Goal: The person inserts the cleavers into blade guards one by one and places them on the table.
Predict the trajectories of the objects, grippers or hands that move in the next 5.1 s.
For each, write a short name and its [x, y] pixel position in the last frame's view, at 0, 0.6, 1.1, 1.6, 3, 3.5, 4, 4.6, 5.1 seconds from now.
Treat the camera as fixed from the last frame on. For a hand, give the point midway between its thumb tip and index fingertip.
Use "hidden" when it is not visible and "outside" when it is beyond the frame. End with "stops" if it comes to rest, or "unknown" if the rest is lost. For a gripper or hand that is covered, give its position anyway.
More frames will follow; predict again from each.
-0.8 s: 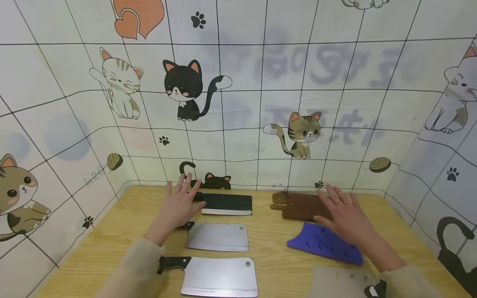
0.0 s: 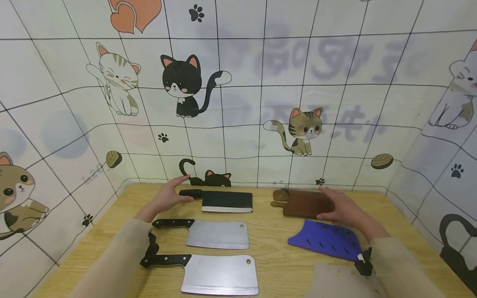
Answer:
black-bladed cleaver: [219, 199] [219, 199] [219, 199] [219, 200] [229, 195] [232, 196] [234, 197] [241, 198] [242, 198]
brown leather blade guard: [309, 204] [309, 204] [310, 203] [310, 205] [306, 203] [300, 203] [294, 204] [285, 204] [280, 205]
left hand: [194, 188] [198, 192] [201, 193] [200, 196] [208, 190] [211, 191] [214, 191] [223, 191] [226, 191]
right hand: [321, 203] [317, 206] [315, 206] [316, 208] [310, 206] [304, 206] [296, 205] [286, 206] [282, 205]

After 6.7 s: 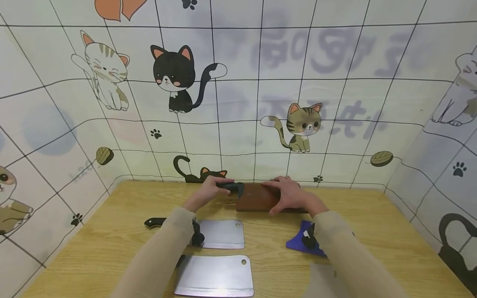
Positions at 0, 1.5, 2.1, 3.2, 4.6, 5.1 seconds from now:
smaller steel cleaver with black handle: [207, 232] [207, 232] [207, 232] [201, 231] [205, 228] [216, 215]
blue plastic blade guard: [301, 240] [301, 240] [301, 240] [325, 254] [320, 245] [305, 246]
left hand: [235, 187] [210, 190] [178, 213] [174, 220] [175, 221] [184, 212]
right hand: [269, 198] [290, 202] [327, 235] [327, 240] [324, 233] [312, 232]

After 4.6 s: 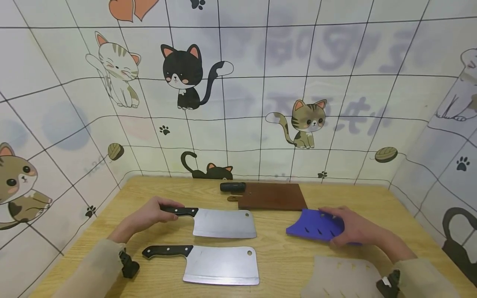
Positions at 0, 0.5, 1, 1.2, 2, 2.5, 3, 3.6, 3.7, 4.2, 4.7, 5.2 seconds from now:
smaller steel cleaver with black handle: [212, 221] [222, 209] [230, 201] [230, 201] [231, 201] [231, 202] [232, 212] [231, 216] [231, 218] [234, 215] [236, 219] [238, 215]
blue plastic blade guard: [323, 227] [311, 225] [302, 221] [300, 221] [297, 218] [298, 216] [304, 216] [298, 221] [297, 224] [300, 222] [296, 223] [295, 219]
left hand: [183, 214] [192, 206] [200, 200] [201, 200] [201, 202] [201, 204] [202, 210] [204, 210] [204, 210] [209, 206] stops
right hand: [328, 227] [316, 225] [308, 222] [305, 222] [305, 218] [305, 217] [311, 216] [307, 221] [305, 223] [308, 220] [304, 222] [304, 219]

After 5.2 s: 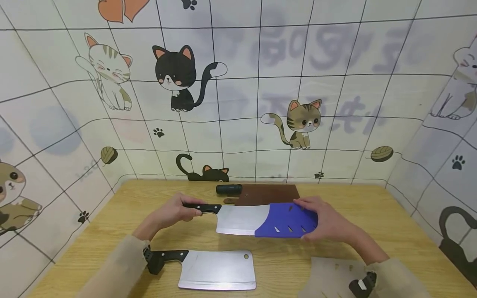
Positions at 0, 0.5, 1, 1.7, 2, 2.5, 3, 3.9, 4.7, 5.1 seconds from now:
smaller steel cleaver with black handle: [234, 218] [231, 225] [239, 216] [247, 217] [250, 215] [247, 216] [249, 215] [250, 221] stops
blue plastic blade guard: [291, 220] [285, 229] [285, 219] [280, 220] [281, 216] [276, 219] [274, 218] [275, 226] [277, 231] [273, 239]
left hand: [206, 211] [205, 215] [212, 210] [222, 211] [225, 210] [221, 213] [226, 213] [230, 220] [223, 223] [208, 222]
right hand: [300, 220] [295, 226] [295, 219] [289, 219] [291, 218] [286, 220] [286, 220] [285, 227] [285, 232] [304, 236]

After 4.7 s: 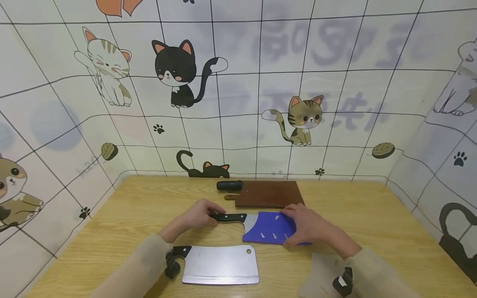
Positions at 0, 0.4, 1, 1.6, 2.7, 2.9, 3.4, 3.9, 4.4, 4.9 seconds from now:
blue plastic blade guard: [278, 228] [272, 240] stops
larger steel cleaver with black handle: [207, 262] [207, 262] [207, 262] [207, 264] [214, 235] [220, 228] [224, 221] stops
translucent white blade guard: [326, 275] [326, 275] [326, 275] [342, 287] [330, 268] [317, 254] [299, 245] [297, 248] [298, 246] [297, 242]
left hand: [223, 220] [209, 219] [178, 248] [178, 256] [180, 232] [185, 225] [190, 219] [192, 220] stops
right hand: [286, 229] [304, 232] [337, 270] [338, 273] [329, 257] [320, 247] [306, 239] [304, 242] [304, 241] [304, 237]

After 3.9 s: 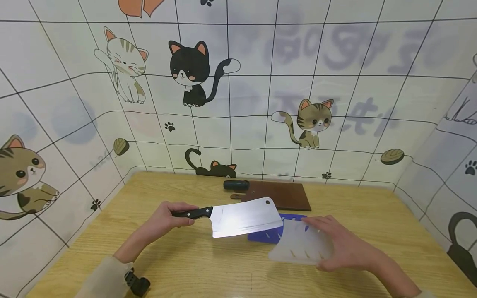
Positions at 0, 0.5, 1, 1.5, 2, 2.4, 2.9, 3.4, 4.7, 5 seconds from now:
larger steel cleaver with black handle: [233, 219] [234, 218] [234, 220] [232, 227] [228, 242] [233, 235] [236, 237] [242, 231] [256, 239] [258, 237]
translucent white blade guard: [308, 243] [308, 242] [307, 239] [309, 233] [302, 251] [301, 243] [295, 244] [290, 234] [290, 246] [290, 244]
left hand: [200, 217] [201, 218] [201, 219] [199, 224] [199, 227] [205, 222] [206, 225] [213, 222] [225, 230] [230, 228]
right hand: [310, 243] [310, 242] [310, 239] [315, 234] [308, 250] [307, 243] [301, 243] [299, 234] [296, 244] [297, 241]

